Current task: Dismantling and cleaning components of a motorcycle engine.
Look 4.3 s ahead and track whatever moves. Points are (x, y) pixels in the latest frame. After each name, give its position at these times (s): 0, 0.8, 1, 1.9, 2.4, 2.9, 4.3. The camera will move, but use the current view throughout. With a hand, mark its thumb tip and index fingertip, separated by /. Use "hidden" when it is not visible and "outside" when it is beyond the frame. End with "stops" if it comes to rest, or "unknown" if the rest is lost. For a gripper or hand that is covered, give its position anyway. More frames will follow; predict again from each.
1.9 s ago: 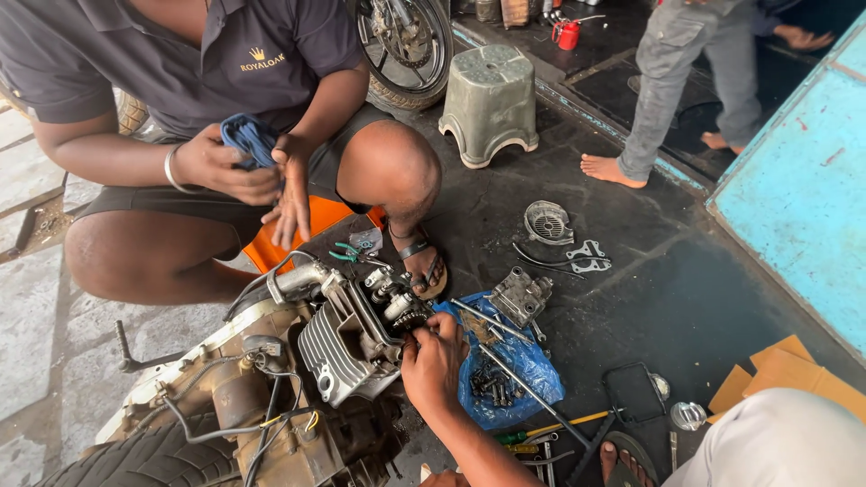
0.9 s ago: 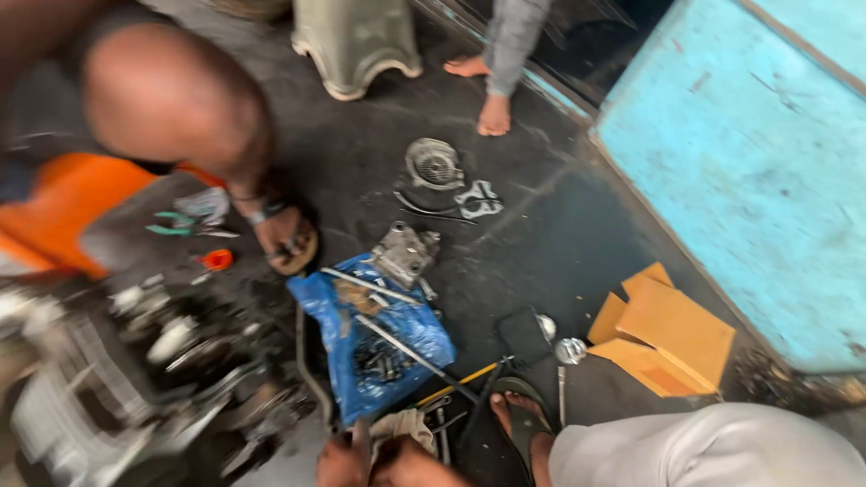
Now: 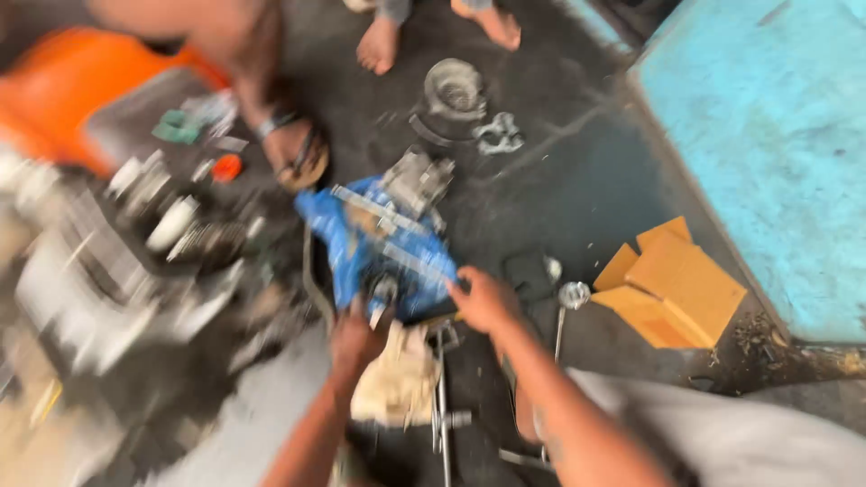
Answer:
long T-handle socket wrench: (444, 280) (326, 396) (314, 388) (330, 372) (336, 377) (318, 384) (312, 365)
left hand: (385, 315)/(353, 297) (279, 315)/(279, 314) (268, 310)/(262, 303) (329, 355)/(359, 377) (320, 356)/(347, 376) (286, 359)/(320, 379) (331, 384)/(363, 403)
right hand: (450, 303)/(458, 286) outside/(366, 453) (368, 484)/(364, 437) (480, 420)/(452, 459) (482, 420)/(458, 416) (420, 460)/(421, 428) (437, 447)/(432, 433)

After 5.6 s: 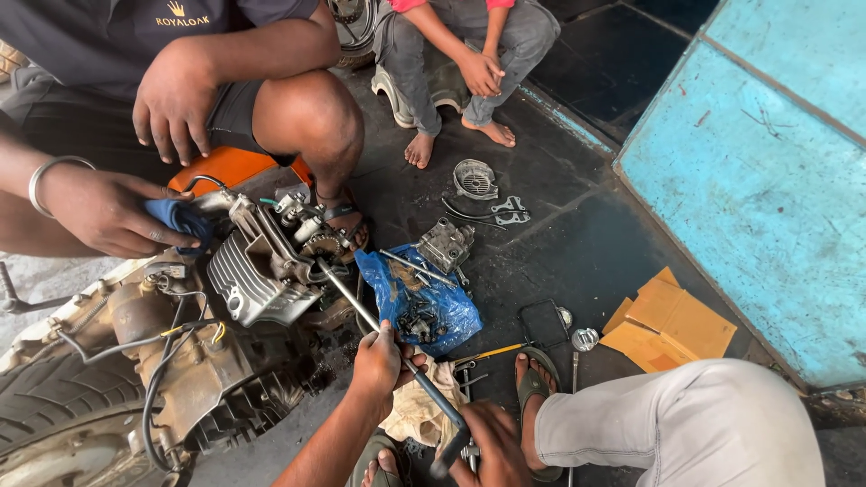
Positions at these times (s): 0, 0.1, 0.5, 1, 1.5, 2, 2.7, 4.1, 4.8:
left hand: (383, 322)/(400, 342) (383, 320)/(400, 341) (380, 322)/(396, 340) (385, 320)/(402, 340) (382, 319)/(399, 339) (380, 319)/(396, 338) (381, 314)/(396, 333) (387, 314)/(396, 323) (388, 328)/(410, 346)
right hand: (456, 453)/(465, 424) (463, 429)/(457, 416) (481, 400)/(445, 432) (442, 455)/(456, 396) (483, 401)/(443, 430) (480, 414)/(472, 438) (473, 422)/(467, 436) (459, 424)/(441, 434) (474, 398)/(444, 437)

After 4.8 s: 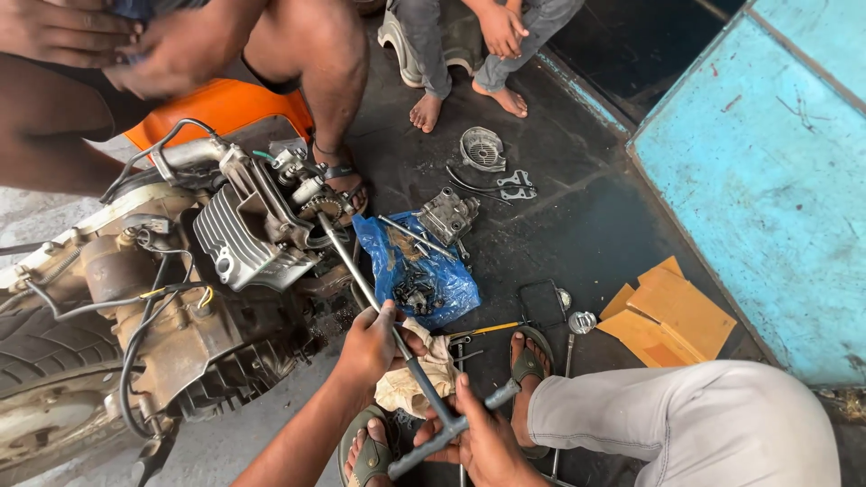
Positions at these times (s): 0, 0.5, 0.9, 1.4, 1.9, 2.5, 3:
long T-handle socket wrench: (390, 325) (404, 323) (392, 316) (395, 332) (394, 339) (387, 333) (382, 341)
left hand: (383, 301)/(404, 320) (396, 336)/(389, 339) (278, 376)/(243, 413) (262, 364)/(189, 434) (262, 370)/(185, 444) (260, 368)/(192, 429) (361, 376)/(333, 356)
right hand: (468, 378)/(433, 415) (472, 375)/(441, 397) (460, 382)/(432, 391) (471, 377)/(428, 399) (459, 413)/(433, 424) (450, 410)/(421, 413) (448, 416)/(419, 417)

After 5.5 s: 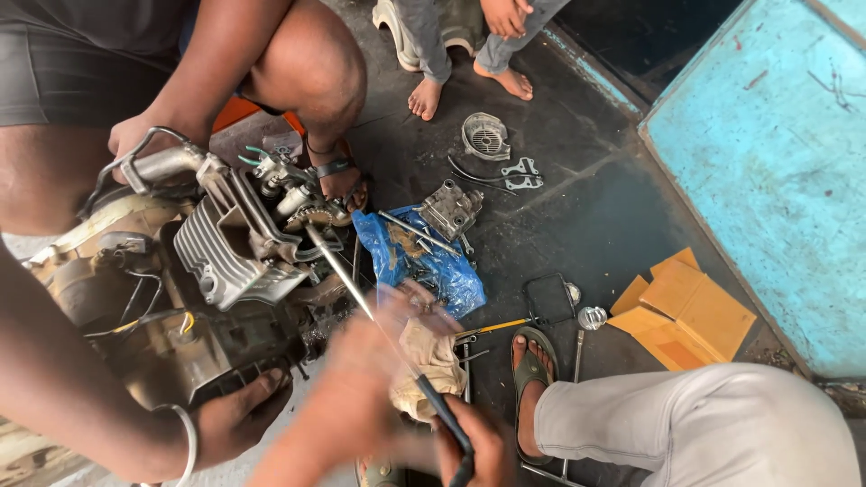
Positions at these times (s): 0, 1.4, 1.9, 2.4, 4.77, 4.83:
left hand: (418, 383)/(433, 327) (488, 464)/(521, 431) (494, 455)/(519, 430) (493, 448)/(515, 421) (381, 358)/(385, 314) (367, 335)/(354, 291)

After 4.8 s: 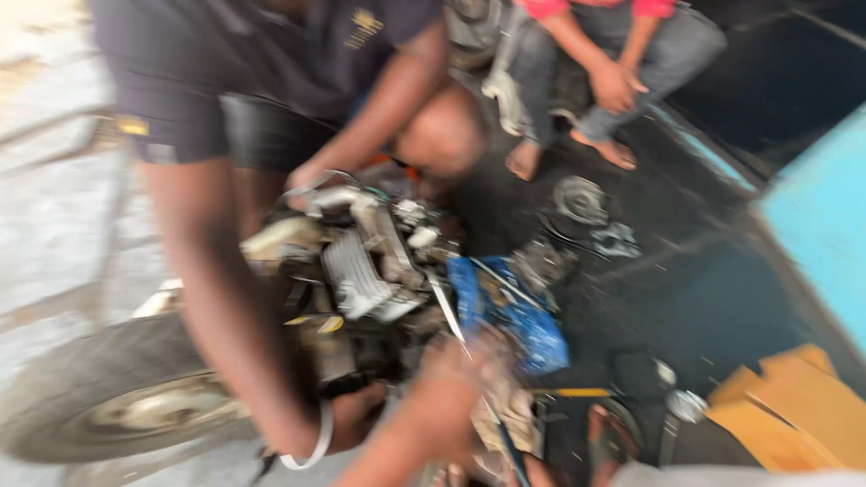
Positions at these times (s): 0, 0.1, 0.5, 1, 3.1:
left hand: (468, 391)/(477, 349) (455, 367)/(448, 323) (448, 343)/(424, 301) (452, 336)/(417, 292) outside

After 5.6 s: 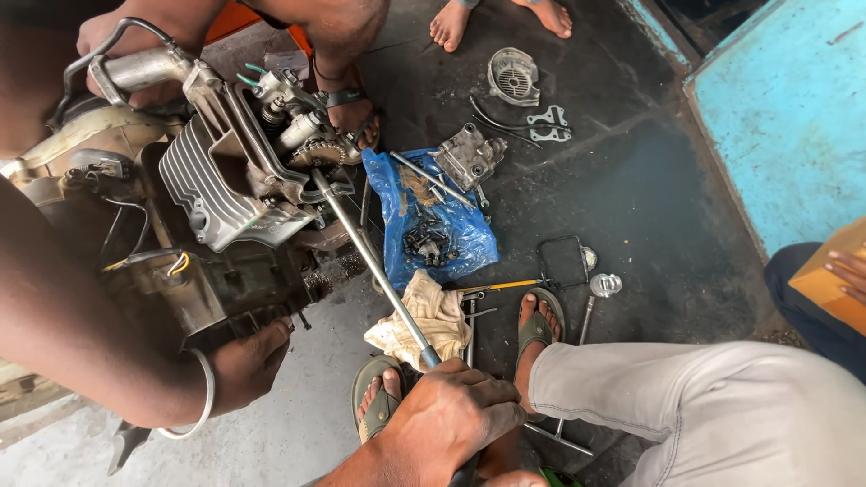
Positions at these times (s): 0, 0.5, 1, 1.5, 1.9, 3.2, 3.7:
long T-handle socket wrench: (392, 298) (388, 296) (393, 291) (410, 300) (400, 294) stops
left hand: (519, 475)/(517, 418) (541, 472)/(503, 426) outside/(485, 425) (402, 277)/(402, 246) (402, 263)/(391, 239) outside/(541, 387) outside/(526, 393)

